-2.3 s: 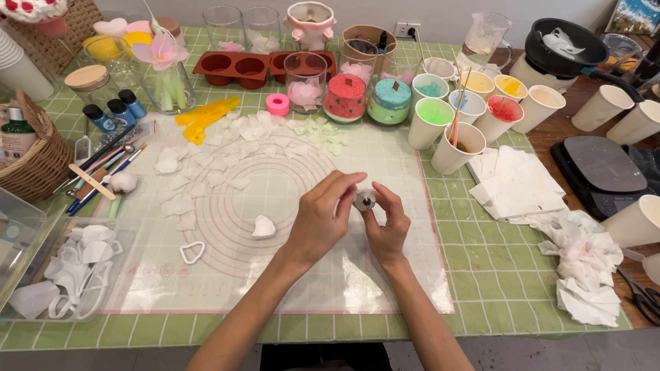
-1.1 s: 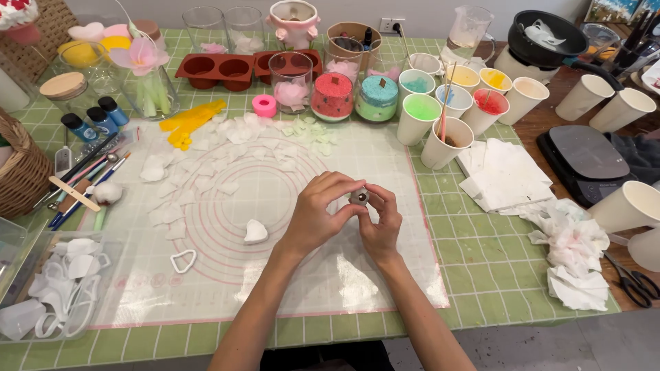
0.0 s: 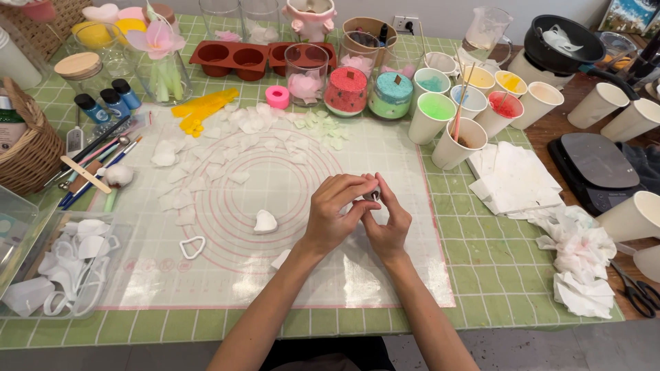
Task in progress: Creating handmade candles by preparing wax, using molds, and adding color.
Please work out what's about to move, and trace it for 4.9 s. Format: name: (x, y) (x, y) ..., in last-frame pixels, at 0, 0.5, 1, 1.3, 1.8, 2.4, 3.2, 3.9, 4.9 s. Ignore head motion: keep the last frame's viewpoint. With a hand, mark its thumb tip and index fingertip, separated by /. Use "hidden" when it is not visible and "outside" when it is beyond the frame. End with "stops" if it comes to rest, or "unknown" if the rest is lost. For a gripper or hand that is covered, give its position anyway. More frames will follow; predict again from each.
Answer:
metal ball tool with green handle: (373, 195) (375, 196) (374, 195) (371, 195) (363, 192) (362, 192) (369, 199) (364, 187) (305, 186)
left hand: (372, 204)/(372, 184) (377, 205)/(371, 189) (372, 204)/(369, 188) (370, 203)/(369, 187) (370, 205)/(366, 177) (369, 207)/(366, 172) (378, 212)/(376, 182) (368, 201)/(361, 163) (326, 160)/(332, 152)
right hand: (362, 202)/(378, 171) (372, 200)/(380, 177) (369, 201)/(378, 177) (367, 199)/(377, 178) (358, 202)/(370, 177) (364, 202)/(364, 187) (367, 202)/(362, 181) (364, 197)/(368, 184) (346, 205)/(343, 198)

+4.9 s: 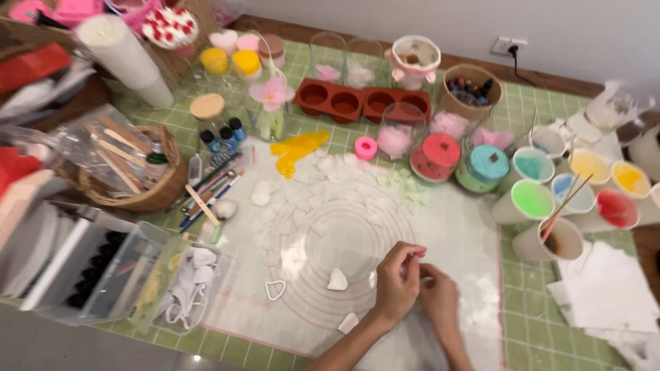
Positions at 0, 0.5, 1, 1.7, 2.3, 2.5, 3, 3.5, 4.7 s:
metal ball tool with green handle: (387, 259) (362, 249) (370, 261) stops
glass jar with wooden lid: (208, 110) (208, 110) (208, 110) (208, 110) (235, 121) (239, 127) (205, 116) (189, 117) (189, 117)
left hand: (415, 256)/(423, 251) (338, 270)/(342, 259) (249, 209)/(301, 209) (93, 44)/(106, 18) (239, 135)/(241, 103) (240, 140)/(245, 117) (211, 124)/(205, 101) (127, 122)/(135, 110) (224, 105)/(210, 50)
right hand: (418, 277)/(417, 267) (360, 260)/(371, 255) (242, 267)/(228, 226) (254, 249)/(258, 242) (256, 226)/(259, 219) (257, 219)/(260, 214) (265, 224)/(267, 219) (263, 232)/(264, 226) (244, 218)/(245, 211)

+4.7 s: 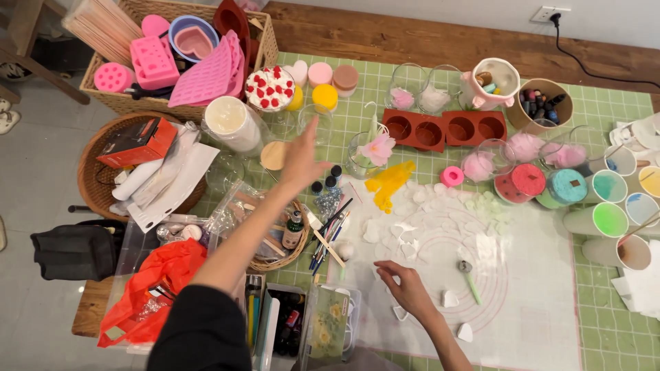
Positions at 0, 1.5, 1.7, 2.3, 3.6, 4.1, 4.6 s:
glass with pink wax flower: (371, 153) (320, 151) (321, 150) (333, 150) stops
dark red two-cavity silicone mold: (414, 130) (414, 130) (414, 130) (414, 130) (414, 130) (425, 132) (422, 112)
left hand: (333, 166)/(314, 115) (330, 171)/(296, 122) (329, 176)/(296, 124) (346, 185)/(347, 176) (382, 166)/(378, 159) (386, 145)/(384, 147) (368, 141)/(363, 146)
right hand: (380, 273)/(375, 264) (389, 273)/(385, 266) (390, 272)/(386, 264) (387, 272)/(383, 264) (418, 265)/(413, 256) (424, 261)/(420, 253) (419, 254)/(414, 247)

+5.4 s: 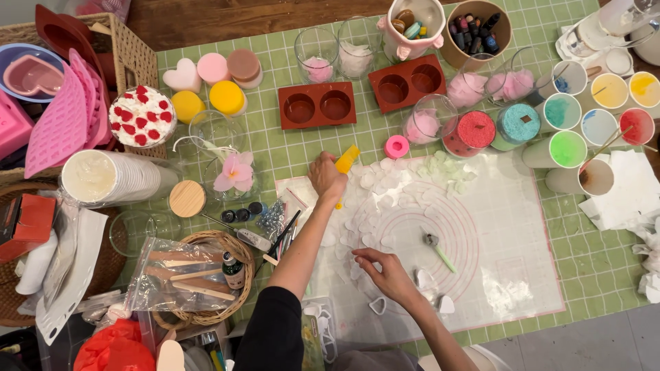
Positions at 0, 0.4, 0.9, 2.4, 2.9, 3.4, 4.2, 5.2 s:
yellow wax sheet: (344, 163) (318, 151) (358, 224) (322, 194) (327, 190) (319, 202) stops
pink heart-shaped silicone mold: (33, 76) (33, 76) (33, 76) (33, 76) (33, 76) (33, 76) (33, 76) outside
left hand: (340, 174)/(333, 159) (320, 153)/(319, 147) (359, 221)/(357, 203) (311, 182)/(311, 178) (317, 175)/(315, 171) (221, 178)/(219, 169) (13, 120)/(7, 112) outside
right hand: (359, 261)/(353, 253) (366, 256)/(359, 246) (366, 212)/(352, 208) (324, 193)/(324, 184) (333, 192)/(330, 187) (346, 216)/(338, 213) (247, 158)/(242, 153) (239, 113)/(234, 114)

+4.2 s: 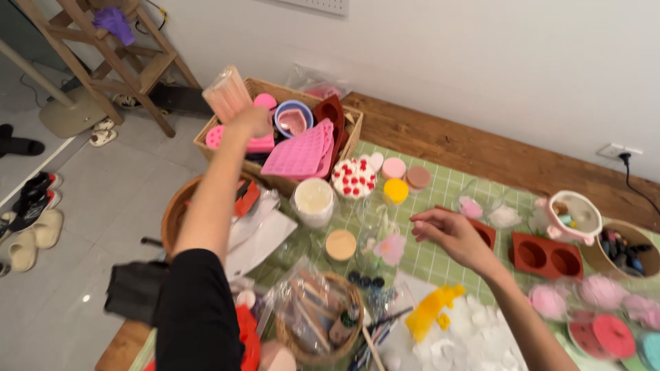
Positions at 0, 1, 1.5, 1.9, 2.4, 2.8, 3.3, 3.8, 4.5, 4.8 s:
pink heart-shaped silicone mold: (293, 122) (283, 97) (384, 237) (434, 338) (425, 330) (416, 251) (427, 235) (427, 241) stops
left hand: (269, 130)/(267, 125) (274, 97)/(279, 91) (366, 218)/(371, 216) (435, 344)/(446, 338) (417, 318)/(429, 310) (411, 249)/(412, 243) (433, 242)/(429, 220) (454, 259)/(459, 261) (458, 267)/(467, 263) (441, 311)/(440, 308)
right hand: (421, 226)/(412, 221) (403, 196)/(396, 195) (435, 250)/(396, 240) (453, 340)/(430, 319) (451, 352)/(443, 331) (441, 360)/(430, 344) (443, 354)/(430, 343) (439, 340)/(426, 331) (483, 279)/(482, 274) (472, 276)/(470, 273)

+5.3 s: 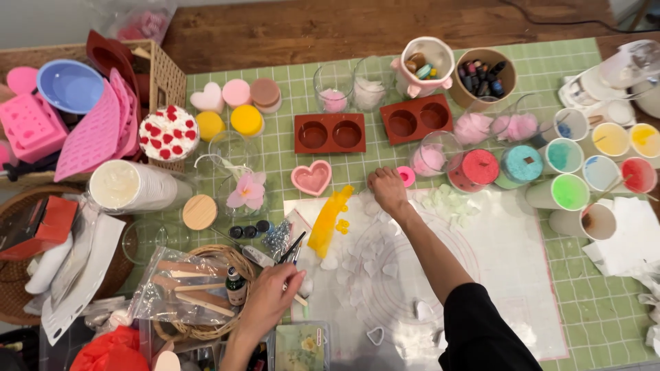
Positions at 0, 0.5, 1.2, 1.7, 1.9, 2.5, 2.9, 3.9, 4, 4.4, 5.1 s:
left hand: (302, 276)/(293, 281) (298, 316)/(289, 314) (209, 289)/(193, 278) (396, 362)/(387, 332) (419, 350)/(407, 322) (499, 354)/(478, 335) (435, 308)/(432, 294) (477, 291)/(467, 278) (468, 299)/(457, 284) (468, 302)/(455, 289) (518, 284)/(505, 271)
right hand: (374, 184)/(372, 183) (385, 301)/(388, 301) (370, 342)/(369, 334) (454, 343)/(452, 338) (490, 338)/(486, 332) (534, 322)/(527, 315) (565, 310)/(555, 302) outside outside outside outside

